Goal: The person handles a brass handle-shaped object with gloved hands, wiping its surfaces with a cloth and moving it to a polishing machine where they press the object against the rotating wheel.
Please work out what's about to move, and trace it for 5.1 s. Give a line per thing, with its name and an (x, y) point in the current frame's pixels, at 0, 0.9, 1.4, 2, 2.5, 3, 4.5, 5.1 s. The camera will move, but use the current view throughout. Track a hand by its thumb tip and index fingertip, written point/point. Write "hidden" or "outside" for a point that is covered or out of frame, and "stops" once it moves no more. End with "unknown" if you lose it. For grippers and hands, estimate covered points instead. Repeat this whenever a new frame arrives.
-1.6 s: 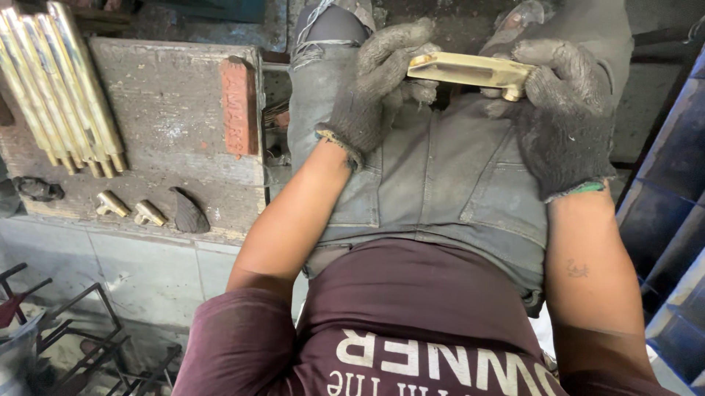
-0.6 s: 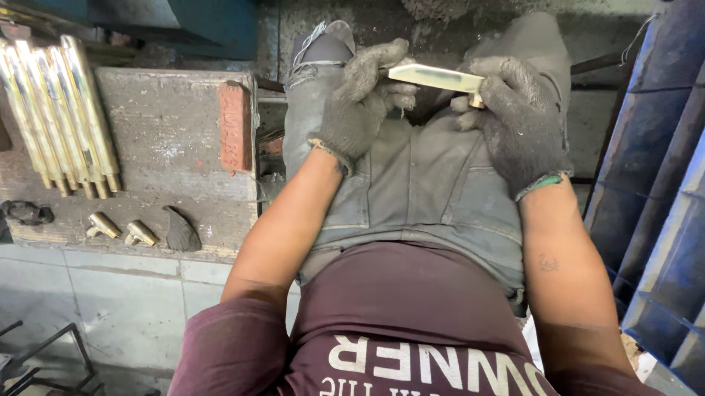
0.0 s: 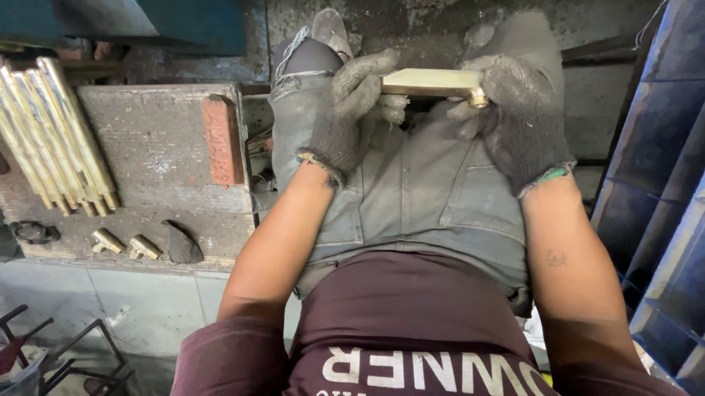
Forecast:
left hand: (373, 79)/(389, 60) (397, 85)/(392, 64) (387, 73)/(388, 67) (393, 87)/(392, 74) (397, 92)/(393, 71) (391, 93)/(391, 60) (378, 82)/(375, 47) (383, 80)/(379, 53)
right hand: (490, 74)/(468, 72) (494, 53)/(458, 81) (490, 57)/(453, 70) (451, 89)/(456, 51) (450, 90)/(464, 46) (441, 86)/(491, 25) (454, 94)/(471, 38) (491, 71)/(480, 35)

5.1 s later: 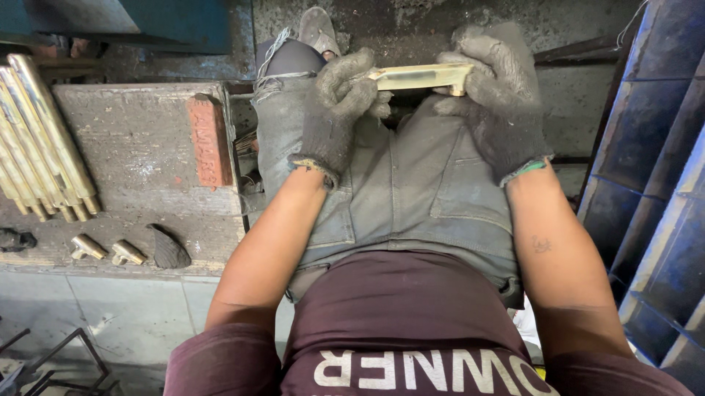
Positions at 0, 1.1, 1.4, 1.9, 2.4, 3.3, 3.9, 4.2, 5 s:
brass lever handle: (419, 77) (424, 82) (424, 82) (422, 85) (423, 84) (409, 92) (403, 104) (384, 109) (377, 90)
left hand: (371, 84)/(366, 58) (372, 85)/(371, 61) (371, 84)/(370, 62) (370, 85)/(374, 66) (371, 85)/(375, 66) (326, 72)/(360, 53) (311, 66)/(366, 53) (340, 86)/(358, 58) (340, 61)/(364, 48)
right hand: (475, 76)/(464, 41) (548, 62)/(471, 50) (558, 58)/(467, 53) (535, 57)/(458, 64) (529, 49)/(453, 59) (431, 123)/(435, 82) (408, 127)/(417, 77) (385, 132)/(399, 90) (378, 99)/(382, 83)

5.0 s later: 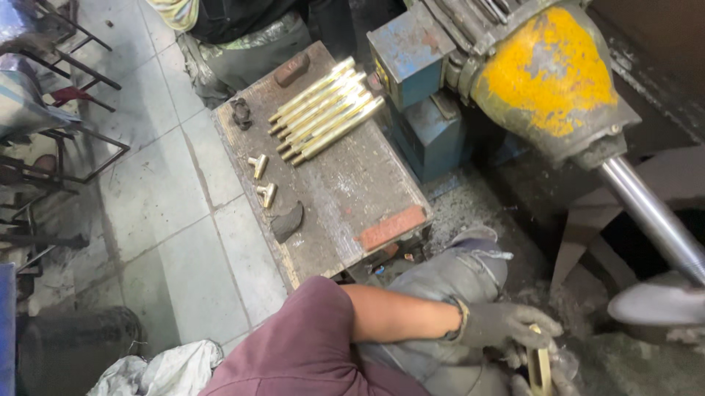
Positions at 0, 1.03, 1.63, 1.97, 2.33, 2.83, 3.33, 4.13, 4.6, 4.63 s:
brass lever handle: (539, 363) (539, 337) (542, 343) (540, 348) (547, 358) (549, 366) (547, 366) (555, 375) (543, 382) (544, 382)
left hand: (548, 342)/(558, 335) (551, 334)/(552, 319) (563, 330)/(554, 316) (558, 336)/(560, 330) (559, 343)/(566, 328) (555, 342)/(574, 339) (403, 92)/(373, 55) (555, 391)/(569, 373) (551, 388)/(568, 382) (550, 387)/(568, 382)
right hand: (528, 359)/(538, 350) (551, 332)/(559, 324) (533, 323)/(542, 313) (541, 343)/(550, 332) (528, 344)/(538, 333) (522, 359)/(535, 349) (522, 371)/(540, 362) (526, 384)/(534, 368) (513, 387)/(520, 365) (513, 387)/(521, 365)

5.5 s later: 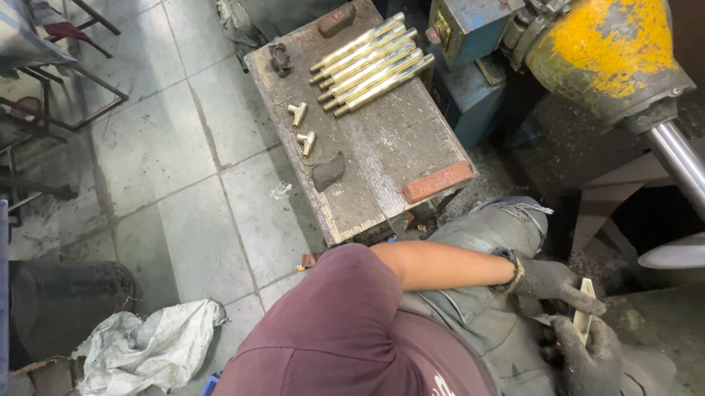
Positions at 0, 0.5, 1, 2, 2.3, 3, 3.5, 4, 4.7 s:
brass lever handle: (583, 311) (582, 315) (653, 345) (692, 361) (682, 372) (600, 266) (402, 170) (413, 170) (423, 174)
left hand: (599, 310)/(588, 318) (564, 316)/(599, 325) (620, 330)/(640, 316) (632, 354)/(640, 329) (623, 355)/(625, 343) (593, 299)/(598, 266) (391, 175)/(405, 154) (424, 184)/(419, 126) (418, 173)/(380, 138)
right hand: (560, 320)/(554, 316) (557, 325)/(576, 312) (616, 340)/(640, 326) outside (696, 376)/(703, 360) (635, 319)/(636, 306) (447, 198)/(437, 166) (400, 180)/(404, 156) (430, 188)/(430, 165)

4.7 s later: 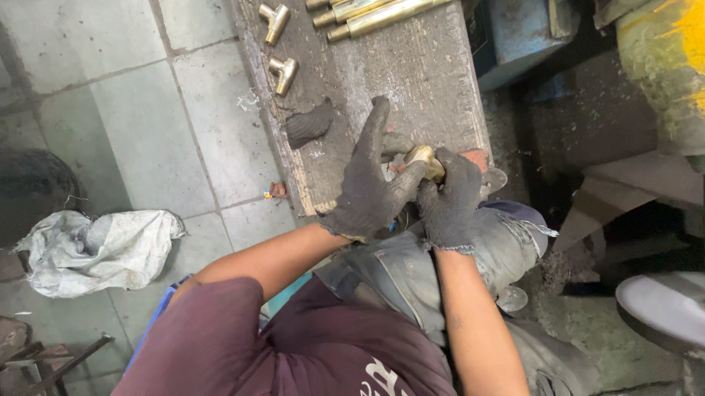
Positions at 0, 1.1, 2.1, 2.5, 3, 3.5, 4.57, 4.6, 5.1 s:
brass lever handle: (425, 163) (433, 161) (450, 148) (453, 150) (453, 157) (461, 152) (509, 151) stops
left hand: (420, 165)/(378, 101) (424, 153)/(389, 87) (426, 161)/(400, 95) (438, 230)/(463, 178) (435, 135)/(450, 69) (413, 154)/(414, 93) (466, 236)/(494, 189) stops
right hand: (427, 174)/(437, 146) (435, 172)/(443, 143) (428, 166)/(437, 156) (506, 161)/(437, 150) (517, 154)/(431, 148) (530, 150)/(439, 141) (524, 155)/(482, 133) (524, 154)/(480, 133) (525, 154)/(489, 128)

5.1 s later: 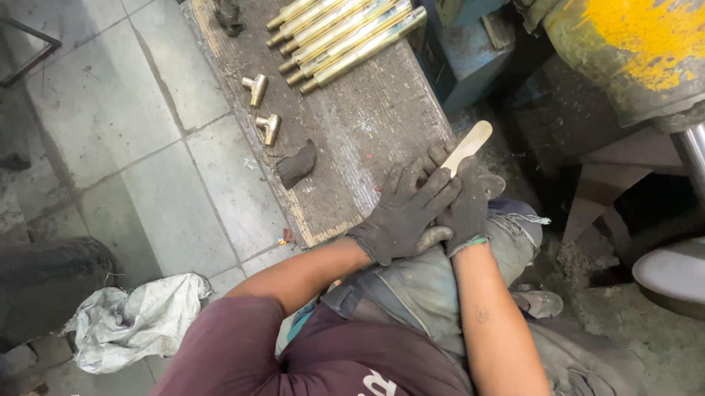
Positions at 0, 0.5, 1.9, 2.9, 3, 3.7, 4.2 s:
brass lever handle: (463, 153) (460, 151) (460, 147) (460, 172) (462, 188) (606, 356) (620, 385)
left hand: (448, 238)/(457, 187) (444, 235)/(452, 184) (442, 235)/(448, 184) (441, 182)/(421, 130) (463, 197)/(464, 154) (584, 356)/(620, 328) (565, 364)/(602, 338)
right hand: (477, 153)/(445, 138) (473, 152)/(440, 141) (469, 152)/(445, 139) (445, 187)/(444, 164) (458, 220)/(467, 193) (589, 377)/(636, 381) outside

